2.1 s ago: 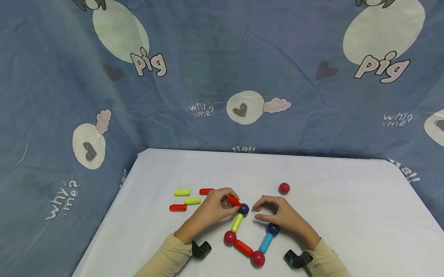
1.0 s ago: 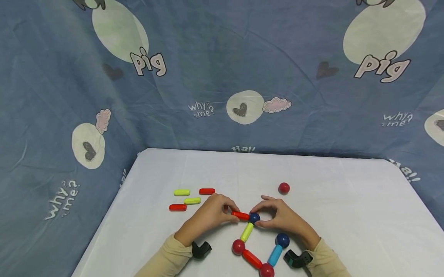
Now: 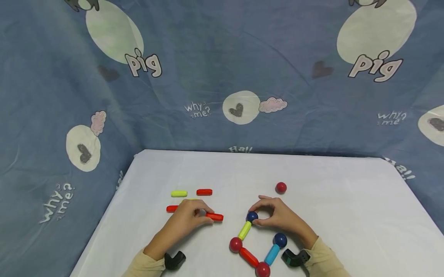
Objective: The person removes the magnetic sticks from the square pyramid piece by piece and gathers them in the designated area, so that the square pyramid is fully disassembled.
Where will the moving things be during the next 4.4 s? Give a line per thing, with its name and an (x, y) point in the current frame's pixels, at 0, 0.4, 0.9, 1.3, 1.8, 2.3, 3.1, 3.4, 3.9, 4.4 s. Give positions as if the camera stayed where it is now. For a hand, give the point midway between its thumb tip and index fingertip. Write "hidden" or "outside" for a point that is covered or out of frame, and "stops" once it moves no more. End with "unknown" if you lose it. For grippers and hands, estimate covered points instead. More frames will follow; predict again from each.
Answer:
red magnetic stick: (214, 217) (190, 222) (183, 224) stops
yellow magnetic stick: (245, 231) (245, 231) (245, 231) (245, 231) (245, 231) (245, 231) (241, 225) (238, 220) stops
red magnetic ball: (236, 245) (236, 245) (236, 245) (236, 245) (236, 245) (236, 245) (227, 232) (224, 219) stops
red magnetic stick: (249, 257) (249, 257) (249, 257) (249, 257) (249, 257) (249, 257) (234, 251) (223, 238) stops
red magnetic ball: (262, 270) (262, 270) (262, 270) (262, 270) (262, 270) (262, 270) (241, 268) (222, 255) stops
light blue magnetic stick: (272, 255) (272, 255) (272, 255) (272, 255) (272, 255) (272, 255) (257, 260) (240, 255) stops
dark blue magnetic ball: (280, 241) (280, 241) (280, 241) (280, 241) (280, 241) (280, 241) (271, 251) (256, 255) (254, 259) (254, 259)
left hand: (208, 217) (184, 222) (176, 225) (175, 225) (174, 225) (184, 221) (230, 232) (228, 221) stops

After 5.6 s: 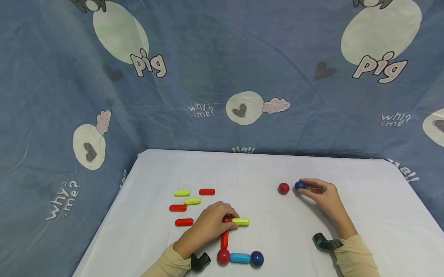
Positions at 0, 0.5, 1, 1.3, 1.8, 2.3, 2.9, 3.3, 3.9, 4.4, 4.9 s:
yellow magnetic stick: (241, 222) (240, 221) (241, 221) (242, 221) (237, 214) (237, 223) (237, 223) (221, 213) (206, 209) stops
red magnetic ball: (227, 221) (227, 221) (227, 221) (229, 221) (245, 221) (252, 223) (252, 224) (253, 223) stops
red magnetic stick: (225, 240) (225, 240) (225, 240) (225, 240) (238, 236) (244, 238) (246, 237) (246, 237) (246, 237) (246, 237) (246, 231)
red magnetic ball: (223, 257) (223, 257) (223, 257) (223, 257) (231, 252) (235, 253) (236, 252) (236, 252) (236, 252) (236, 252) (235, 247)
light blue magnetic stick: (240, 259) (240, 259) (240, 259) (240, 259) (247, 261) (250, 265) (251, 264) (251, 264) (251, 264) (251, 264) (248, 259)
dark blue magnetic ball: (257, 259) (257, 259) (257, 259) (257, 259) (262, 269) (265, 274) (265, 274) (265, 274) (265, 274) (265, 274) (262, 271)
left hand: (232, 222) (232, 223) (232, 223) (233, 221) (233, 216) (234, 224) (234, 224) (217, 214) (202, 210) (206, 207) (238, 231)
right hand: (293, 185) (292, 187) (291, 187) (297, 180) (272, 190) (245, 222) (244, 223) (246, 221) stops

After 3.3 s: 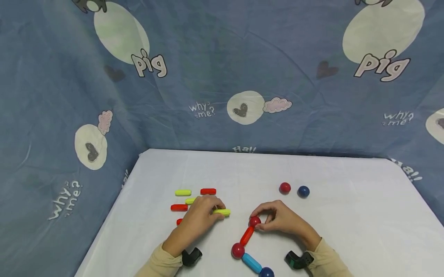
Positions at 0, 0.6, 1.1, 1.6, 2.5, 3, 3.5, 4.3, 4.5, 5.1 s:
yellow magnetic stick: (222, 212) (208, 209) stops
red magnetic ball: (255, 222) (255, 222) (255, 222) (254, 219) (257, 214) (277, 203) (293, 199) (289, 199) stops
red magnetic stick: (247, 236) (247, 236) (247, 236) (247, 231) (247, 238) (247, 236) (247, 236) (246, 225) (245, 221) (240, 223)
red magnetic ball: (238, 251) (238, 251) (238, 251) (236, 247) (233, 251) (233, 250) (233, 250) (240, 228) (253, 221) (254, 221)
light blue magnetic stick: (252, 263) (252, 263) (252, 263) (249, 259) (246, 262) (246, 261) (246, 261) (251, 245) (260, 236) (258, 238)
dark blue magnetic ball: (266, 273) (266, 273) (266, 273) (263, 271) (260, 273) (260, 273) (260, 273) (260, 259) (269, 252) (263, 255)
left hand: (219, 213) (204, 210) (207, 206) (239, 231) (241, 239) (241, 239) (241, 238) (243, 225) (242, 221) (235, 224)
right hand: (247, 221) (247, 221) (247, 221) (247, 218) (248, 214) (270, 204) (285, 198) (271, 197) (259, 208) (246, 218)

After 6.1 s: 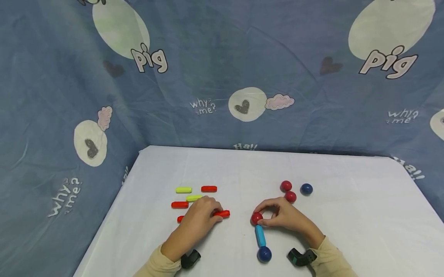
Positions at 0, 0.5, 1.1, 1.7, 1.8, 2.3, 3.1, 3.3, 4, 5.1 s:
red magnetic ball: (257, 219) (257, 220) (258, 221) (258, 220) (258, 220) (264, 214) (304, 203) (304, 203) hidden (302, 203)
light blue magnetic stick: (260, 236) (260, 236) (254, 238) (247, 227) (247, 227) (246, 230) (246, 228) (245, 228) (251, 222) (237, 209)
dark blue magnetic ball: (264, 254) (264, 254) (251, 256) hidden hidden hidden hidden hidden (253, 232) (266, 226)
left hand: (216, 216) (213, 215) (240, 233) (241, 230) (241, 230) (241, 233) (240, 230) (240, 230) (246, 224) (232, 211)
right hand: (250, 216) (251, 217) (249, 218) (249, 219) (249, 219) (256, 213) (295, 203) (295, 203) (270, 213) (256, 224)

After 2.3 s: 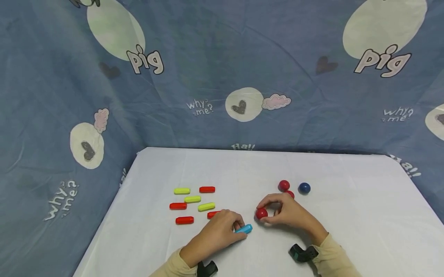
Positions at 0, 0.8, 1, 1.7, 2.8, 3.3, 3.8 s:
red magnetic ball: (262, 214) (302, 202) (301, 202) hidden (300, 203) stops
light blue magnetic stick: (244, 230) (244, 228) (244, 228) (249, 222) (235, 210) (231, 199) (231, 197)
dark blue magnetic ball: hidden hidden hidden (251, 232) (264, 225) stops
left hand: (239, 233) (238, 230) (238, 230) (244, 224) (230, 212) (226, 198) (229, 199)
right hand: (254, 213) (293, 202) (293, 202) (268, 212) (254, 224) stops

